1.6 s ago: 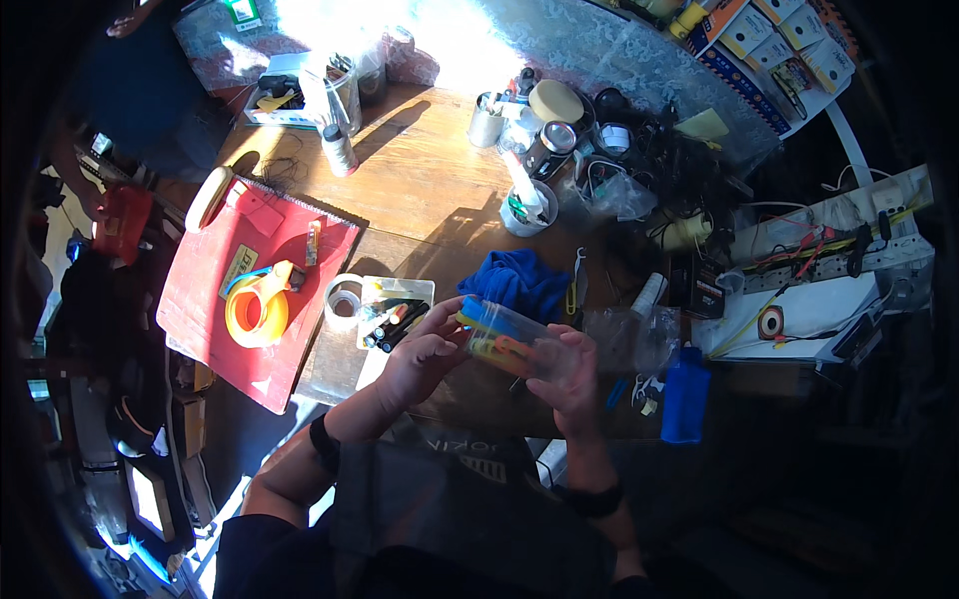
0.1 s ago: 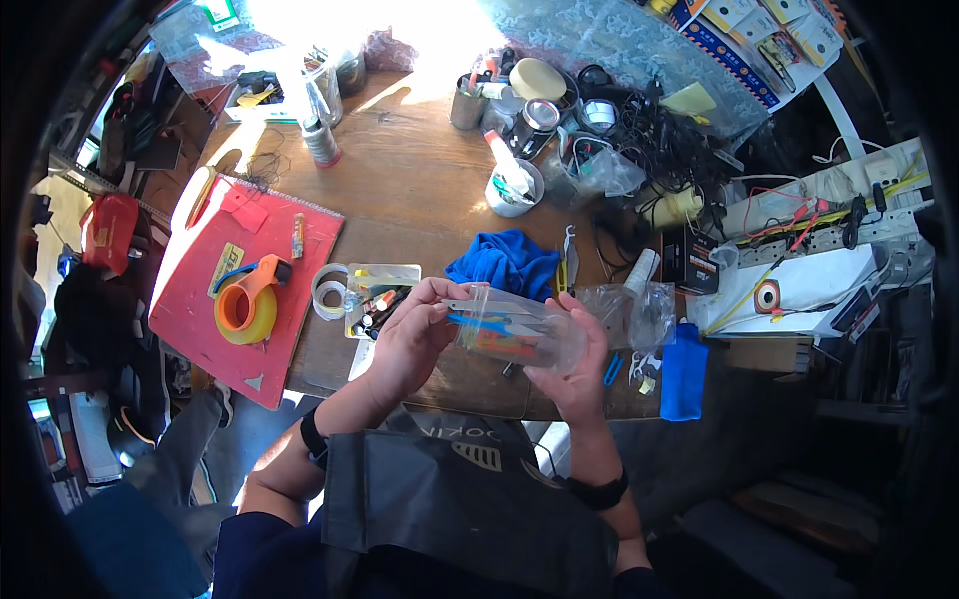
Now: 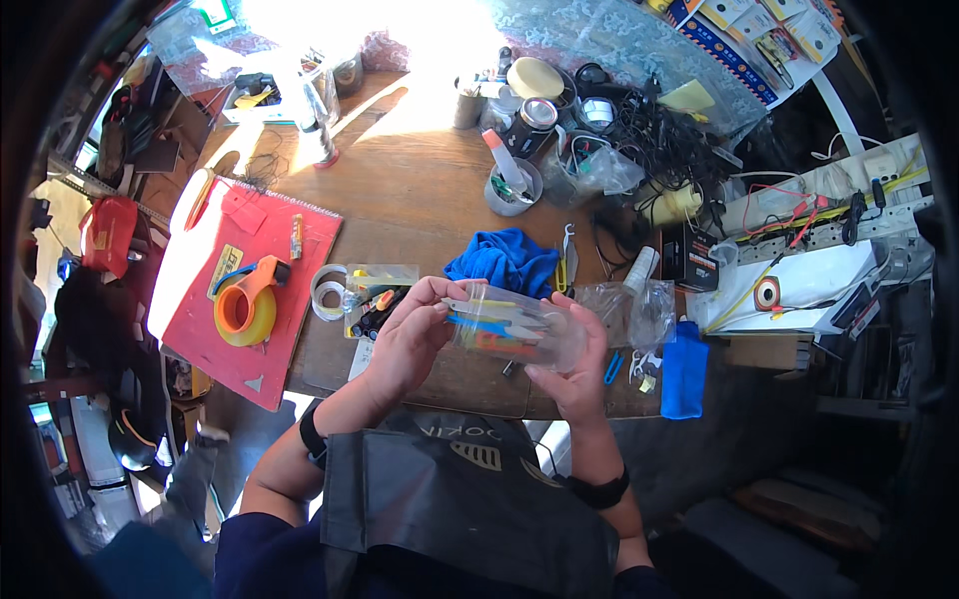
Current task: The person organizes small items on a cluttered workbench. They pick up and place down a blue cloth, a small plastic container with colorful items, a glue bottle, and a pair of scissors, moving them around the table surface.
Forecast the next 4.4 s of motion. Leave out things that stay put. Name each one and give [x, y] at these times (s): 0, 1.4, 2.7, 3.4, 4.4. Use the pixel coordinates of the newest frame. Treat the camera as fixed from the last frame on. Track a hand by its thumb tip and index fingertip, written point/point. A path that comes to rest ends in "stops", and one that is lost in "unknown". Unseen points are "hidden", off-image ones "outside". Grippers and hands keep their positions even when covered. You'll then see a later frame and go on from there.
clear plastic jar of colorful snips: [517, 328] [560, 343] [537, 315] [361, 135] [354, 106]
left hand: [442, 307]/[463, 295] [348, 284]/[369, 270] [370, 327]/[361, 301] [375, 154]/[350, 104] [477, 254]/[495, 214]
right hand: [528, 372]/[572, 308] [588, 354]/[528, 313] [576, 349]/[517, 330] [524, 325]/[494, 316] [505, 287]/[513, 272]

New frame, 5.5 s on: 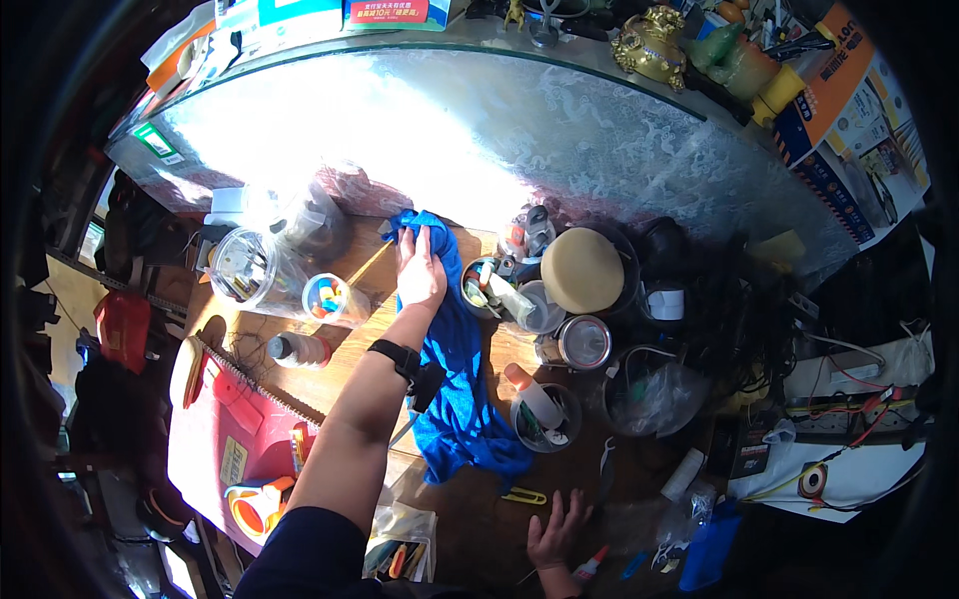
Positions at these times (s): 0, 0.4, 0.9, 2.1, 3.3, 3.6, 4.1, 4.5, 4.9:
blue cloth: [453, 367] [462, 379] [459, 436] [493, 474] [488, 455] stops
gray metal cup: [482, 288] [493, 293] [512, 419] [561, 490] outside outside outside outside outside
round plastic tub holding a glue bottle: [544, 415] [544, 415] [564, 435] [604, 465] stops
cream-colored flat tube: hidden hidden hidden [574, 525] [561, 592] [560, 579] [576, 516] [565, 516] [565, 516]
left hand: [435, 257]/[428, 226] [478, 279]/[487, 257] [484, 394]/[499, 372] [516, 449]/[554, 422] outside/[481, 581] outside/[447, 584] outside/[436, 579] outside/[413, 588] outside/[445, 583]
right hand: [532, 518]/[558, 496] [529, 518]/[556, 494] [530, 514]/[558, 491] [523, 508]/[546, 493] [522, 574]/[519, 560] [531, 544]/[521, 546] [554, 505]/[551, 493] [560, 510]/[559, 495] [538, 548]/[529, 545]

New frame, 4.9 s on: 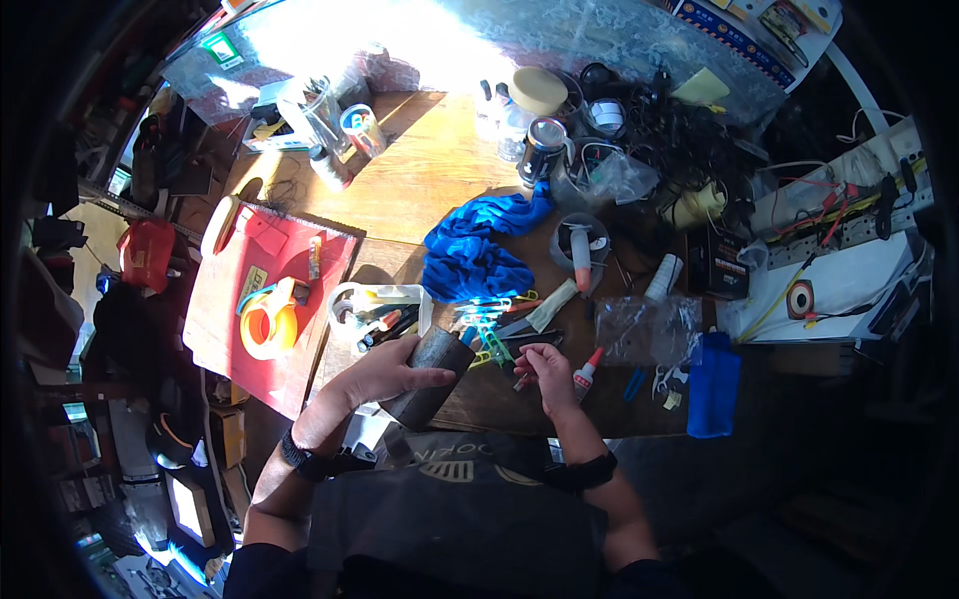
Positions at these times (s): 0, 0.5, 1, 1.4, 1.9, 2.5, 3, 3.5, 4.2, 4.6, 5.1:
clear plastic jar of colorful snips: [363, 129] [363, 129] [363, 129] [363, 129] [363, 129] [363, 129] [363, 129] [363, 129] [364, 129] [376, 127] [386, 161]
gray metal cup: [429, 377] [460, 375] [446, 366] [483, 366] [520, 376] [531, 382] [536, 383] [575, 367] [613, 329] [615, 339] [603, 315]
left hand: [452, 375]/[437, 360] [459, 340]/[476, 367] [446, 331]/[463, 356] [474, 385]/[474, 361] [412, 393]/[431, 376] [430, 383]/[432, 380] [431, 383]/[432, 371] [333, 292]/[332, 288] [366, 148]/[347, 116] [374, 132]/[353, 121] [363, 200]/[347, 160]
right hand: [531, 350]/[522, 348] [521, 354]/[507, 364] [530, 354]/[514, 364] [480, 399]/[491, 349] [522, 395]/[539, 352] [525, 409]/[546, 360] [528, 398]/[553, 377] [562, 375]/[586, 345] [587, 337]/[613, 323] [598, 360]/[630, 353] [561, 350]/[573, 328]

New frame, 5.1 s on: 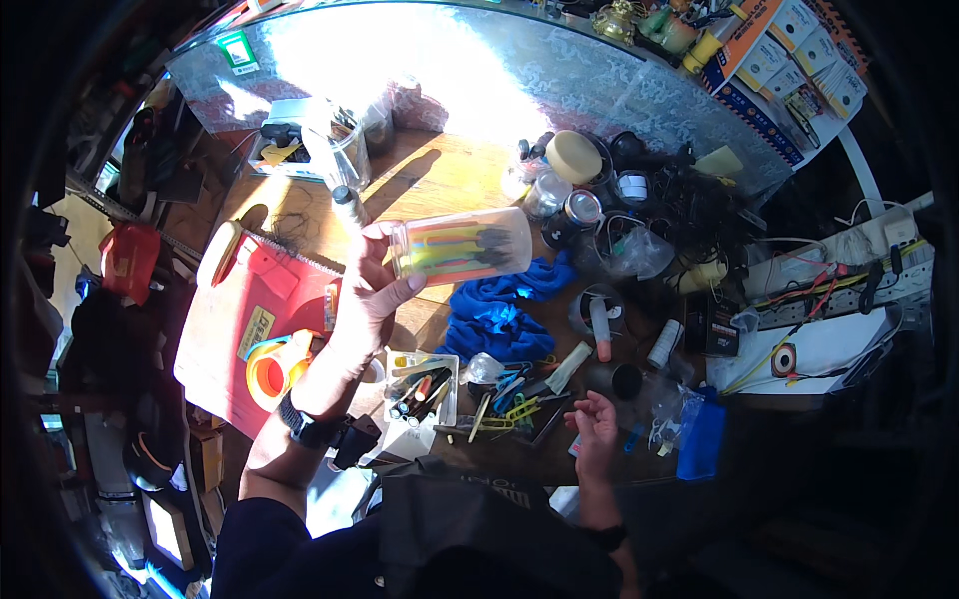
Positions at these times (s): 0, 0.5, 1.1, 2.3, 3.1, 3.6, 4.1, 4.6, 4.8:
clear plastic jar of colorful snips: [458, 246] [568, 445] [586, 464] [600, 451] [599, 445] [600, 443] [594, 442] stops
bunch of yellow-green thread snips: [506, 416] [506, 416] [522, 407] [532, 398] [556, 441] [550, 447] [556, 449] [569, 443] [584, 443]
left hand: [427, 283]/[404, 230] [535, 473]/[532, 430] [508, 413]/[508, 398] [522, 412]/[522, 398] [533, 457]/[549, 431] [527, 458]/[547, 432] [538, 457]/[552, 438] [549, 443]/[559, 429] [561, 448]/[568, 433]
right hand: [580, 413]/[590, 392] [596, 448]/[568, 425] [612, 466]/[588, 446] [627, 455]/[603, 434] [621, 453]/[598, 432] [623, 451]/[601, 431] [615, 448]/[593, 430] [606, 446]/[582, 430] [608, 447]/[582, 430]

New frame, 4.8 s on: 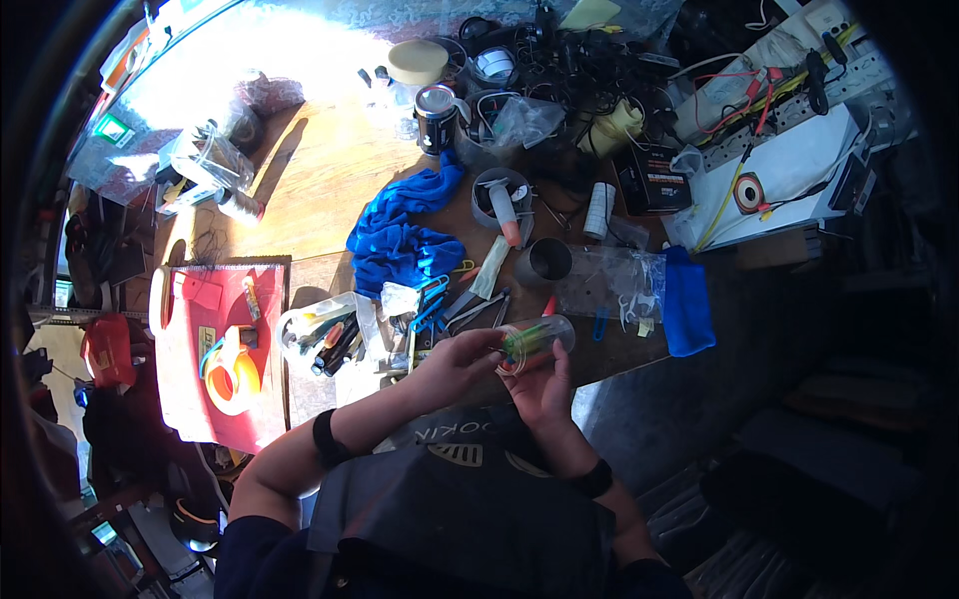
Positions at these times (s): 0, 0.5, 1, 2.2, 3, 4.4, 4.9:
clear plastic jar of colorful snips: [535, 344] [551, 344] [555, 348] [542, 313] stops
yellow thread snips in clear sleeve: hidden [444, 354] [441, 334] [457, 348] [511, 305] hidden hidden
left hand: [495, 355]/[502, 337] [431, 353]/[439, 349] [445, 344]/[434, 333] [443, 322]/[446, 326] [491, 297]/[490, 296] [421, 372]/[429, 357] [437, 334]/[428, 323]
right hand: [561, 341]/[529, 331] [585, 341]/[552, 326] [586, 346]/[555, 330] [501, 364]/[484, 363] [529, 341]/[562, 306] [521, 333]/[555, 301] [522, 338]/[555, 305]

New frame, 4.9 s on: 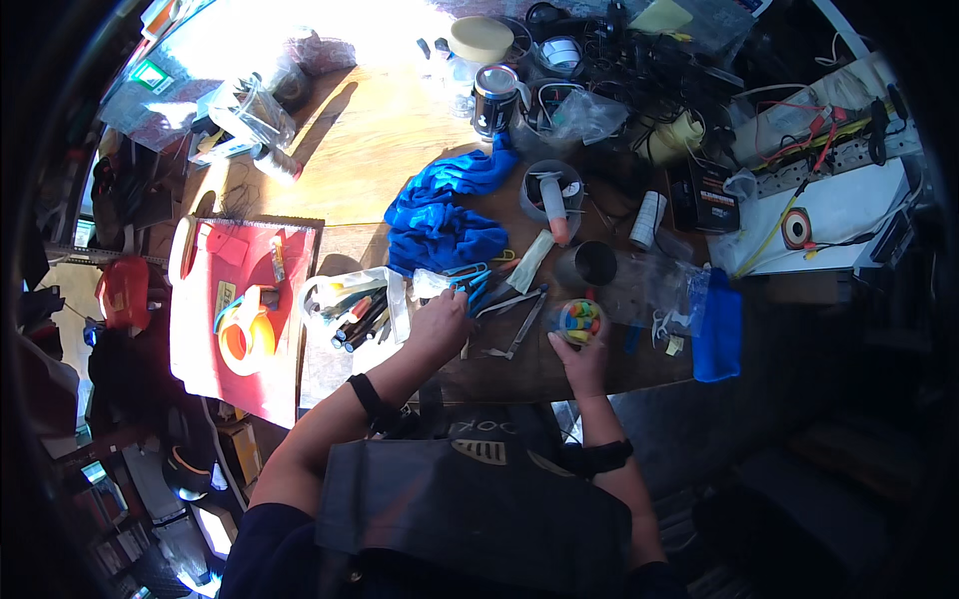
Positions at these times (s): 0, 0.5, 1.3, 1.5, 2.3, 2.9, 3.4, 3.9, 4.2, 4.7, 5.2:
blue thread snips: [474, 294] [463, 293] [525, 317] [543, 335] [611, 339] [614, 332] [594, 327] [617, 343] [617, 330] [627, 325] [549, 347]
blue thread snips: hidden [479, 291] [479, 291] [479, 291] [479, 291] [479, 291] [479, 291] [479, 291] [479, 291] [473, 290] [537, 342]
small black tool: hidden hidden hidden hidden [511, 272] [305, 125] [248, 64] hidden hidden hidden hidden
left hand: [466, 321]/[458, 308] [456, 311]/[450, 299] [513, 323]/[507, 309] [530, 339]/[530, 325] [510, 307]/[504, 300] [301, 140]/[311, 154] [247, 65]/[249, 79] [348, 201]/[360, 194] [474, 333]/[470, 320] [474, 301]/[465, 293] [538, 350]/[539, 341]
right hand: [552, 338]/[590, 310] [567, 346]/[583, 313] [551, 343]/[569, 305] [538, 342]/[548, 323] [591, 342]/[589, 341] [595, 334]/[588, 342] [574, 325]/[566, 330] [598, 349]/[591, 342] [598, 340]/[589, 336] [611, 336]/[602, 333] [545, 359]/[531, 331]

